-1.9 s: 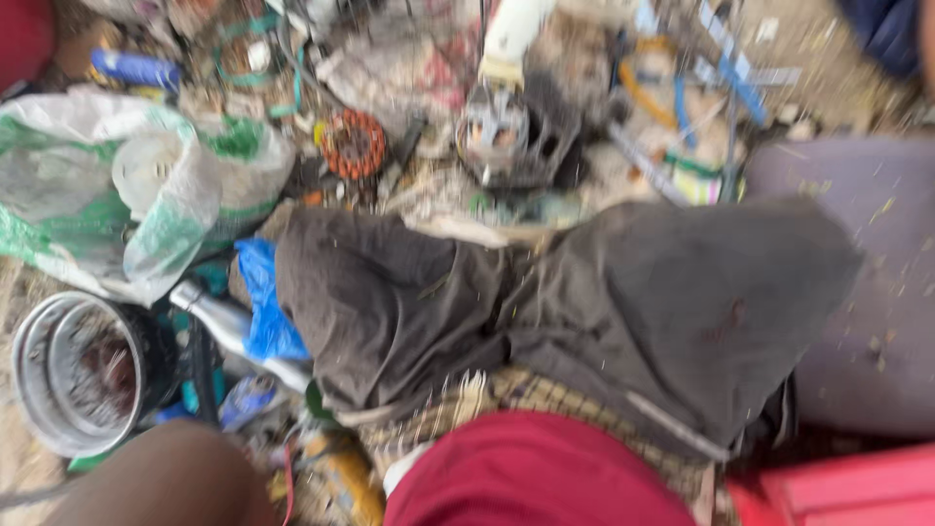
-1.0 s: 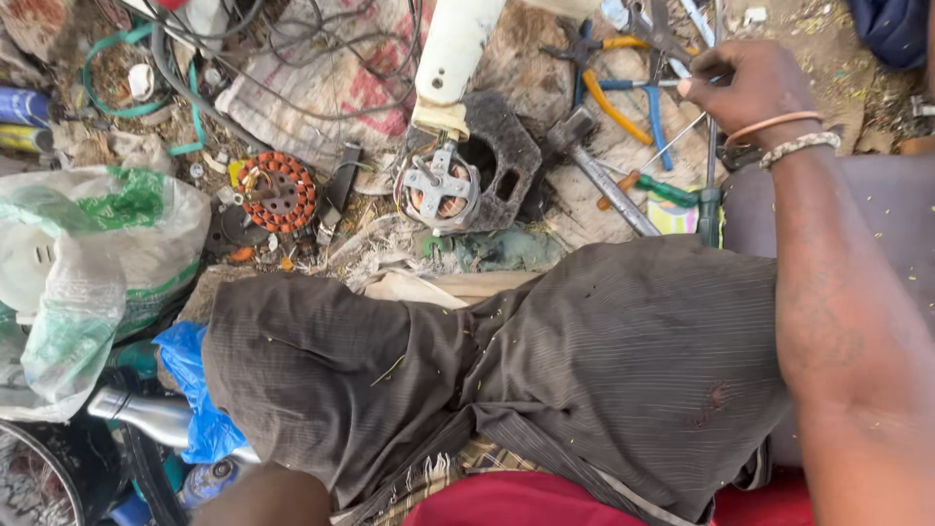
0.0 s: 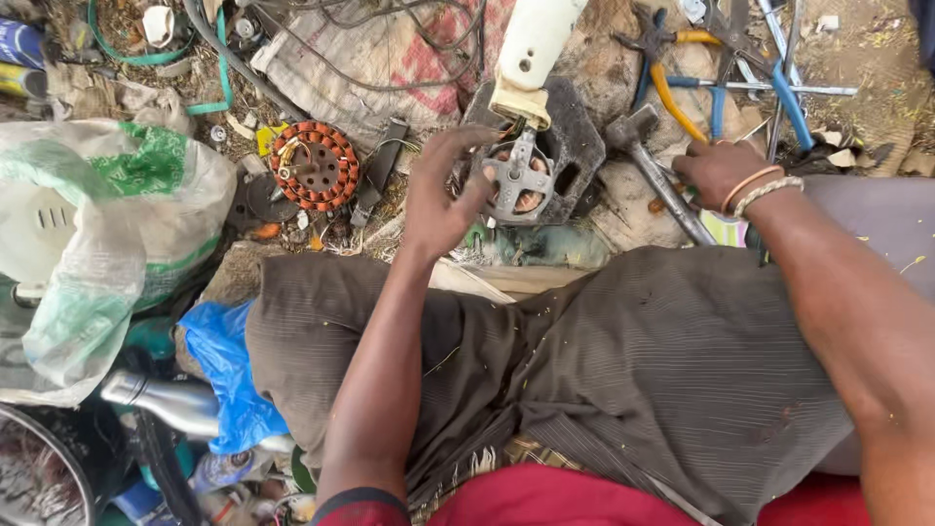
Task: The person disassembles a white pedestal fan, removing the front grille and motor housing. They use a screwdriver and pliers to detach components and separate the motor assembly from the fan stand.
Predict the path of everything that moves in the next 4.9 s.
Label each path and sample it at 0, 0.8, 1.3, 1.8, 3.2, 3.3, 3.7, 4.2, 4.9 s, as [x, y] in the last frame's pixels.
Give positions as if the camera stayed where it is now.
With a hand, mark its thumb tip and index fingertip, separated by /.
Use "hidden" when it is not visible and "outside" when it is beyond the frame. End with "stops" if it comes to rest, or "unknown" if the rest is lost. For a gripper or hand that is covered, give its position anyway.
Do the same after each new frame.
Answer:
orange-handled screwdriver: [662, 202] [519, 91] [454, 116] [422, 122] [412, 129] [401, 142] [453, 111] [423, 156] [415, 136]
metal fan motor with copper windings: [516, 180] [531, 173] [534, 175] [532, 176] [532, 173] [532, 176] [538, 179] stops
left hand: [483, 177]/[487, 148] [549, 207]/[556, 162] [553, 206]/[553, 173] [556, 205]/[553, 170] [559, 203]/[556, 175] [560, 204]/[560, 178] [563, 213]/[561, 187] [555, 207]/[559, 167] [560, 212]/[562, 178]
right hand: [692, 196]/[684, 175] [670, 93]/[692, 60] [636, 111]/[697, 39] [641, 114]/[645, 84] [698, 59]/[643, 99] [701, 70]/[643, 110] [711, 90]/[643, 132] [737, 51]/[669, 120] [717, 54]/[666, 131]

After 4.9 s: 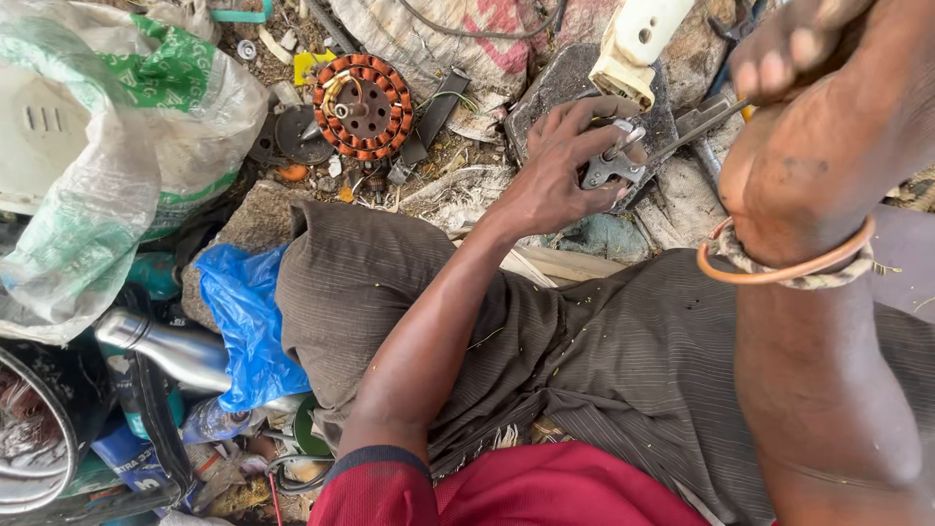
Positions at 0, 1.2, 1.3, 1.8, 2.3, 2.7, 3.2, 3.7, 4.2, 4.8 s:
orange-handled screwdriver: [735, 107] [687, 142] [697, 117] [688, 140] [740, 108] [698, 126] [756, 77] [777, 75] [779, 82] [741, 126]
right hand: [929, 66]/[816, 139] [799, 14]/[755, 103] [844, 26]/[779, 113] [848, 49]/[779, 122] [844, 31]/[779, 106] [811, 31]/[753, 105] [877, 30]/[778, 100] [850, 60]/[785, 119] [858, 42]/[781, 101] [847, 101]/[765, 125]

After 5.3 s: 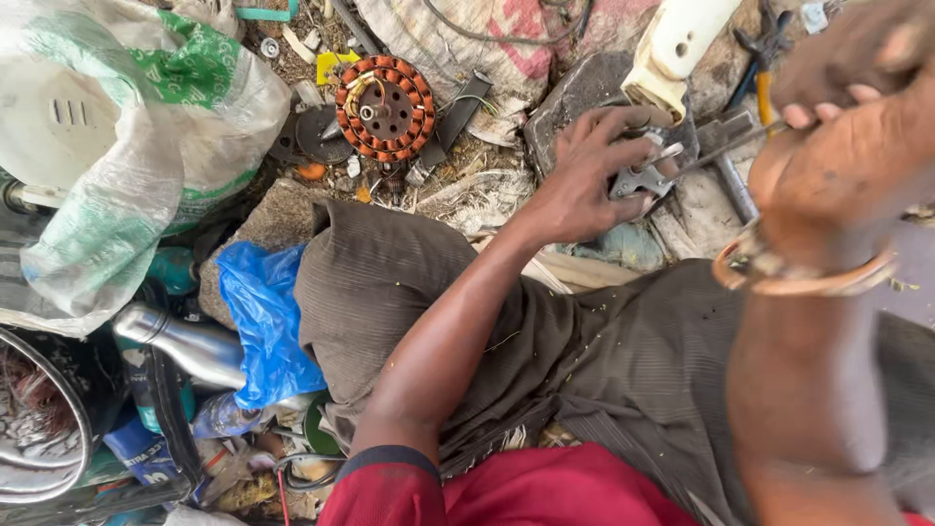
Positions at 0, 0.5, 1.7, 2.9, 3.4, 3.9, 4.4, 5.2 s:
orange-handled screwdriver: [760, 131] [731, 142] [816, 60] [896, 156] [921, 136] [902, 147] [882, 144] [886, 152]
metal fan motor with copper windings: [643, 171] [641, 171] [642, 168] [633, 158] [632, 153] [631, 162] [630, 175] [630, 175]
left hand: [638, 211]/[654, 174] [631, 214]/[655, 168] [644, 206]/[655, 173] [627, 159]/[622, 144] [627, 129]/[607, 125] [629, 139]/[593, 128] [398, 176]/[404, 154] [600, 188]/[596, 158]
right hand: [879, 84]/[788, 109] [809, 31]/[741, 97] [817, 103]/[810, 66] [911, 167]/[934, 176] outside outside [916, 171]/[928, 165] [930, 170]/[926, 156]

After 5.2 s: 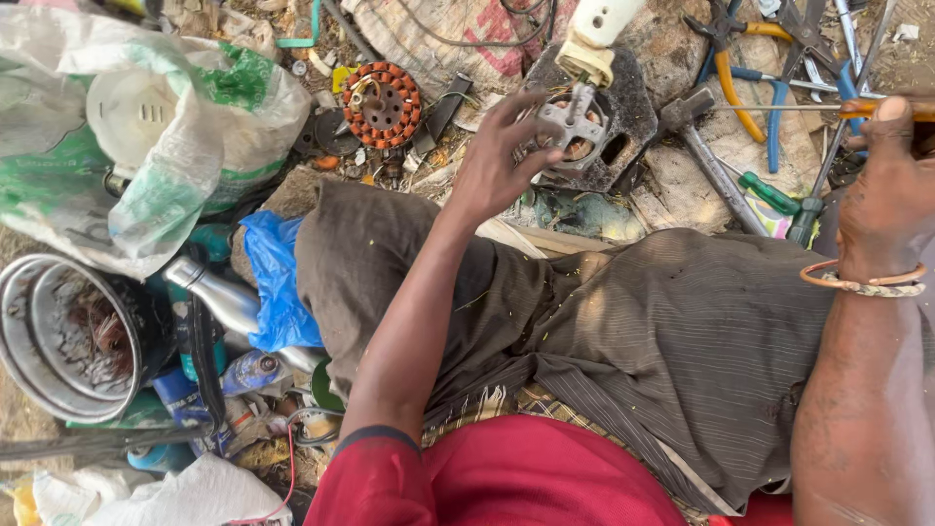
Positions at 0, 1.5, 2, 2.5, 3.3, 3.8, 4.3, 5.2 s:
orange-handled screwdriver: [847, 108] [614, 24] [620, 19] [615, 41] [600, 32] [578, 50] [591, 34] [612, 7]
left hand: [565, 158]/[562, 133] [584, 141]/[590, 95] [607, 179]/[586, 92] [600, 176]/[581, 85] [608, 187]/[594, 101] [604, 184]/[594, 99] [607, 180]/[599, 94] [583, 125]/[584, 97]
right hand: [892, 119]/[890, 108] [653, 27]/[651, 18] [653, 20]/[654, 37] outside outside/[616, 10] outside unknown

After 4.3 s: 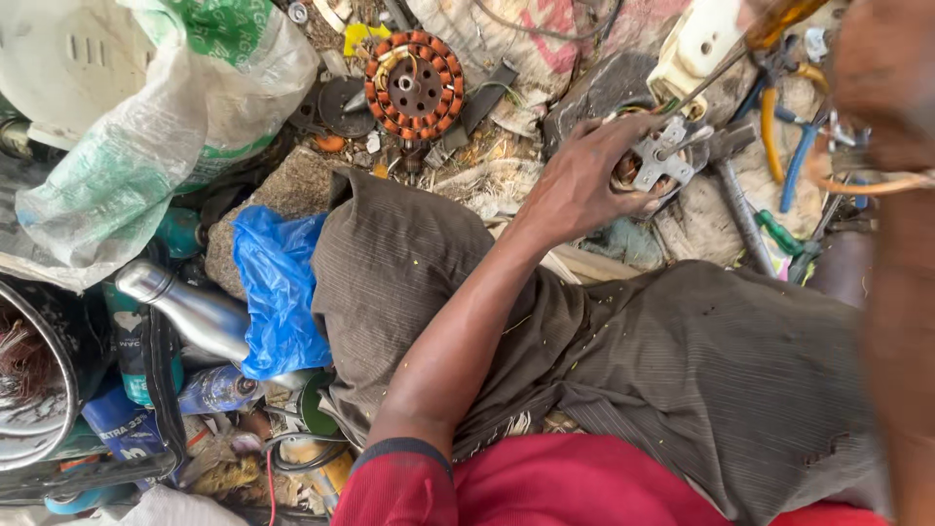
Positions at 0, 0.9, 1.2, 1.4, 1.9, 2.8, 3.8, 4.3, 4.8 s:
orange-handled screwdriver: [734, 74] [755, 44] [753, 59] [752, 62] [886, 66] [790, 105] [789, 105] [739, 132] [751, 124]
left hand: [648, 206]/[661, 116] [639, 147]/[645, 116] [620, 151]/[634, 133] [621, 153]/[632, 131] [636, 147]/[620, 145] [646, 142]/[631, 141] [648, 134]/[649, 137] [673, 164]/[679, 140] [672, 167]/[681, 146]

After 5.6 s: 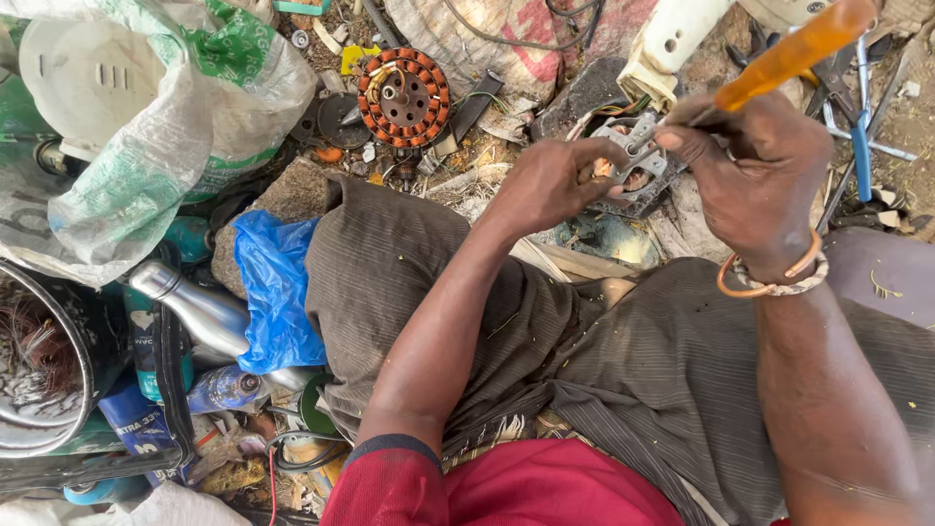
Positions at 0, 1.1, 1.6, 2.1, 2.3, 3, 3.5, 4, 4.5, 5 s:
orange-handled screwdriver: [733, 95] [746, 88] [814, 108] [862, 168] [873, 183] [704, 174] [694, 191] [837, 118] [925, 120] [928, 135]
metal fan motor with copper windings: [627, 158] [626, 158] [615, 152] [615, 152] [615, 152] [552, 139] [580, 153] [648, 224] [636, 222] [660, 241]
white plastic fan stand: [673, 35] [673, 35] [673, 35] [673, 35] [673, 35] [673, 35] [673, 35] [846, 131] outside outside
left hand: [619, 195]/[620, 170] [617, 185]/[614, 168] [331, 92]/[343, 110] [189, 69]/[159, 41] [578, 181]/[550, 107] [543, 118]/[501, 89] [587, 155]/[547, 110] [639, 263]/[653, 203] [626, 263]/[654, 208] [630, 283]/[667, 221]
right hand: [662, 130]/[678, 96] [707, 121]/[702, 108] [859, 101]/[851, 79] unknown

